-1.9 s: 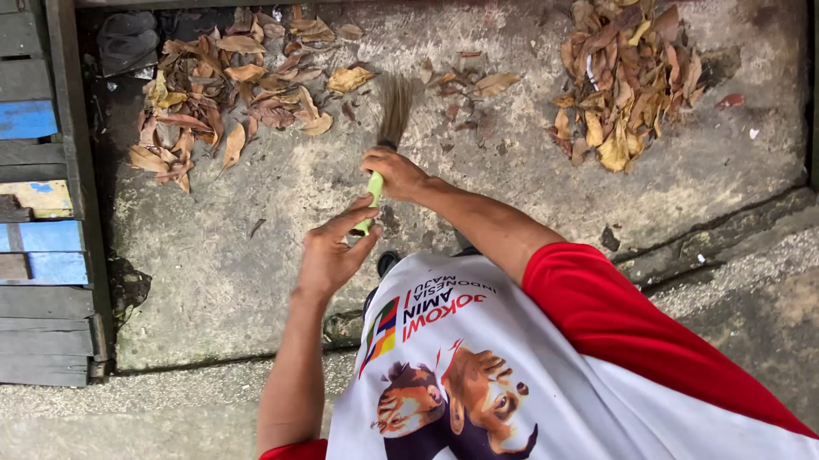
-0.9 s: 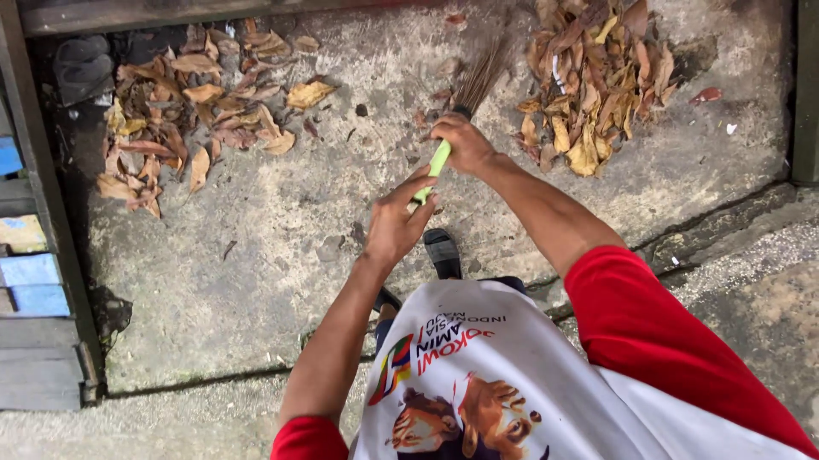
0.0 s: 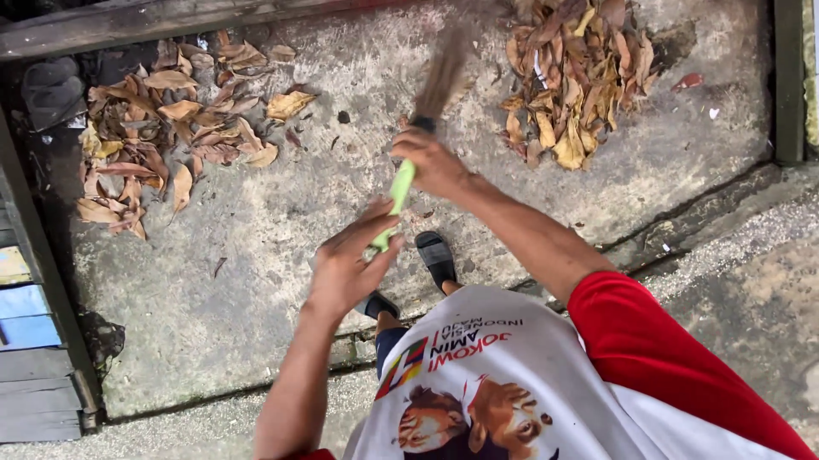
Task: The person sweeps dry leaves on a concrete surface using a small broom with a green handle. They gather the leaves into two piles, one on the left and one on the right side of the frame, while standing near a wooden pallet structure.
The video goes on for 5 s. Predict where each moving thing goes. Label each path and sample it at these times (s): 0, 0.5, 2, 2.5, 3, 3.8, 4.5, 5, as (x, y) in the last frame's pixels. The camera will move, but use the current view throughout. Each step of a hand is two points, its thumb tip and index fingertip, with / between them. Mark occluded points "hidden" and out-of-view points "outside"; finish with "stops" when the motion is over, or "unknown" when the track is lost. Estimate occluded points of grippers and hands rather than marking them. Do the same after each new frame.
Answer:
small broom with green handle: (420, 133) (421, 167) (438, 212) (342, 219) (272, 218) (193, 249) (207, 253) (285, 241)
loose heap of dry leaves: (177, 125) (177, 125) (177, 125) (177, 125) (177, 125) (108, 182) (104, 187) (136, 164)
left hand: (398, 236)/(395, 218) (396, 248)/(393, 234) (397, 296)/(396, 278) (312, 310)/(309, 298) (239, 343)/(234, 334) (142, 385)/(136, 383) (146, 392)/(139, 387) (239, 338)/(234, 331)
right hand: (405, 164)/(393, 161) (417, 187)/(410, 187) (430, 227)/(425, 227) (353, 229)/(340, 226) (299, 236)/(279, 223) (224, 255)/(204, 252) (242, 260)/(219, 258) (301, 253)/(292, 249)

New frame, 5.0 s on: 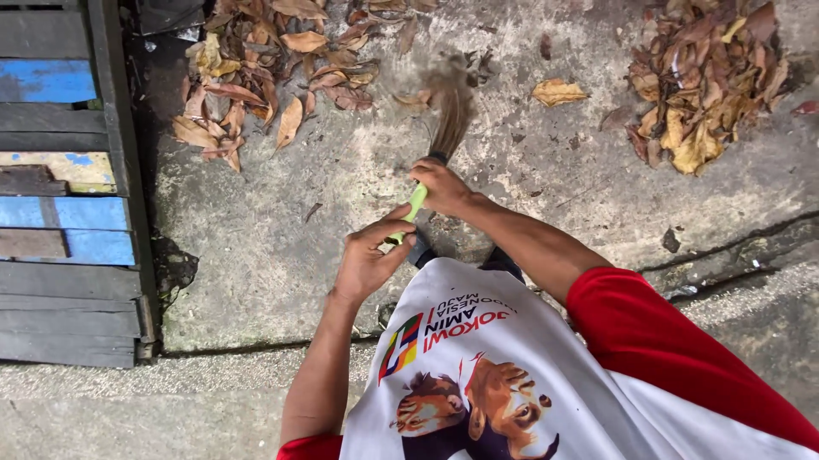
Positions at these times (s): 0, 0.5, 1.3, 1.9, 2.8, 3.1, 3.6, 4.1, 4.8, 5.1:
small broom with green handle: (435, 162) (409, 139) (399, 154) (484, 141) (494, 126) (510, 133) (425, 113) (467, 106) (636, 110) (604, 126)
left hand: (414, 239)/(413, 229) (401, 231)/(403, 220) (399, 248)/(398, 237) (476, 248)/(480, 235) (494, 212)/(497, 202) (487, 213)/(490, 205) (415, 195)/(415, 186) (427, 205)/(431, 196) (609, 184)/(617, 173) (610, 208)/(614, 197)
right hand: (419, 190)/(414, 183) (395, 172)/(386, 165) (384, 185)/(367, 179) (445, 172)/(436, 162) (463, 157)/(461, 152) (482, 162)/(473, 153) (411, 143)/(401, 139) (440, 138)/(426, 130) (578, 139)/(574, 129) (543, 155)/(538, 147)

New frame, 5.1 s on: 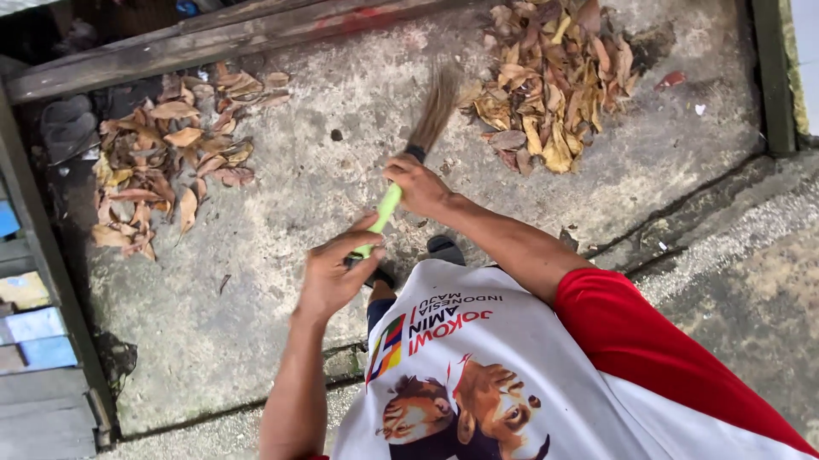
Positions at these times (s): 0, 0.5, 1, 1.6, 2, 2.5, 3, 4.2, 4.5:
small broom with green handle: (411, 158) (367, 183) (316, 229) (66, 309) (134, 292) outside (137, 290) (124, 292) (131, 299)
loose heap of dry leaves: (173, 153) (173, 153) (173, 153) (173, 153) (159, 175) (159, 188) (198, 171) (159, 188) (161, 182)
left hand: (382, 249)/(381, 239) (342, 274)/(340, 264) (282, 294)/(276, 287) (55, 428)/(49, 430) (87, 395)/(76, 394) outside (85, 390)/(75, 385) (62, 426)/(52, 420) (86, 417)/(75, 413)
right hand: (397, 186)/(386, 180) (374, 205)/(361, 179) (336, 237)/(322, 228) (115, 324)/(95, 319) (176, 299)/(157, 300) (50, 343)/(8, 351) (176, 299)/(165, 298) (165, 305)/(143, 303) (172, 307)/(148, 308)

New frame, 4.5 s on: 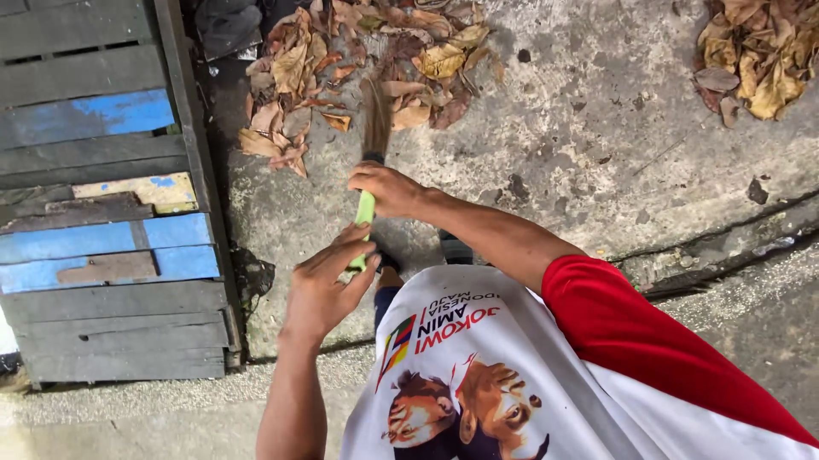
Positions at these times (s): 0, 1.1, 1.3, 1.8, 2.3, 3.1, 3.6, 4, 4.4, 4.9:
small broom with green handle: (371, 166) (436, 166) (422, 181) (443, 171) (483, 167) (529, 163) (517, 166) (483, 162) (484, 168) (427, 171)
loose heap of dry leaves: (358, 70) (367, 69) (365, 71) (345, 92) (353, 83) (353, 83) (353, 83) (353, 83) (305, 134) (295, 124)
left hand: (375, 255)/(373, 247) (430, 252)/(429, 244) (426, 267)/(425, 257) (425, 258)/(430, 248) (460, 234)/(459, 225) (515, 243)/(517, 229) (510, 238)/(513, 224) (480, 278)/(483, 266) (487, 242)/(485, 228) (428, 278)/(428, 267)
right hand: (368, 196)/(353, 191) (428, 195)/(417, 190) (418, 208)/(402, 204) (433, 198)/(418, 195) (465, 191)/(458, 187) (512, 190)/(500, 188) (501, 192)/(494, 187) (475, 188)/(461, 185) (486, 185)/(472, 185) (423, 193)/(413, 192)

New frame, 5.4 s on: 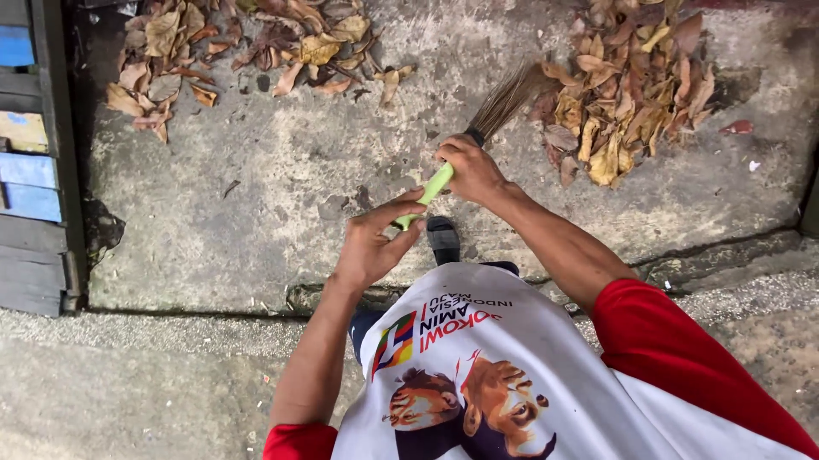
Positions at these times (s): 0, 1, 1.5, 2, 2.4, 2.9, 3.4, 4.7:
small broom with green handle: (470, 142) (586, 126) (512, 176) (353, 151) (383, 167) (329, 141) (373, 137) (502, 121)
loose heap of dry leaves: (243, 51) (243, 51) (243, 51) (243, 51) (248, 47) (252, 54) (246, 46) (263, 64)
left hand: (424, 223)/(425, 210) (547, 207)/(559, 190) (475, 230)/(478, 216) (328, 260)/(324, 252) (340, 232)/(336, 229) (298, 224)/(298, 220) (327, 235)/(330, 228) (484, 194)/(485, 186)
right hand: (451, 169)/(442, 163) (540, 154)/(530, 144) (491, 194)/(482, 189) (344, 181)/(336, 158) (382, 187)/(372, 178) (324, 167)/(320, 157) (354, 165)/(354, 158) (473, 146)/(469, 139)

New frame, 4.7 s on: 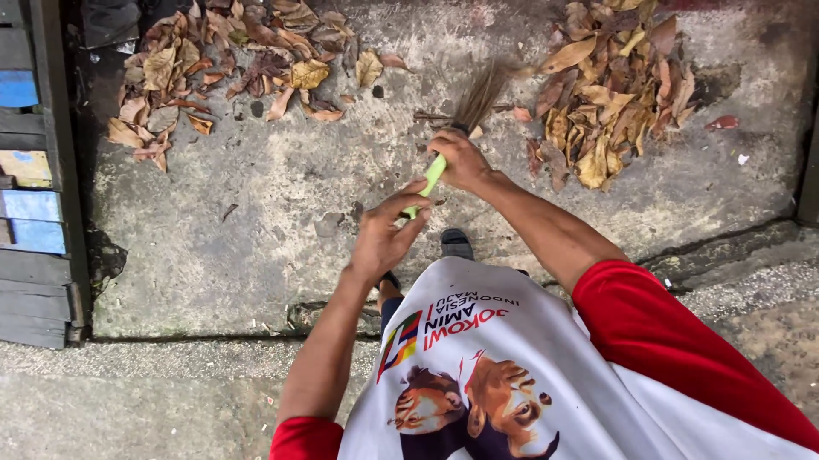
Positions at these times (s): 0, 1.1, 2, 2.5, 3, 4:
small broom with green handle: (454, 137) (415, 173) (408, 162) (412, 169) (401, 188) (310, 149)
loose heap of dry leaves: (233, 72) (233, 72) (233, 72) (233, 72) (233, 72) (196, 90)
left hand: (428, 212)/(428, 204) (376, 278)/(374, 269) (383, 251)/(381, 243) (366, 263)/(361, 252) (360, 254)/(360, 241) (272, 249)/(275, 245)
right hand: (437, 161)/(431, 153) (399, 195)/(386, 193) (391, 193)/(392, 182) (403, 189)/(394, 178) (403, 201)/(394, 192) (315, 178)/(305, 166)

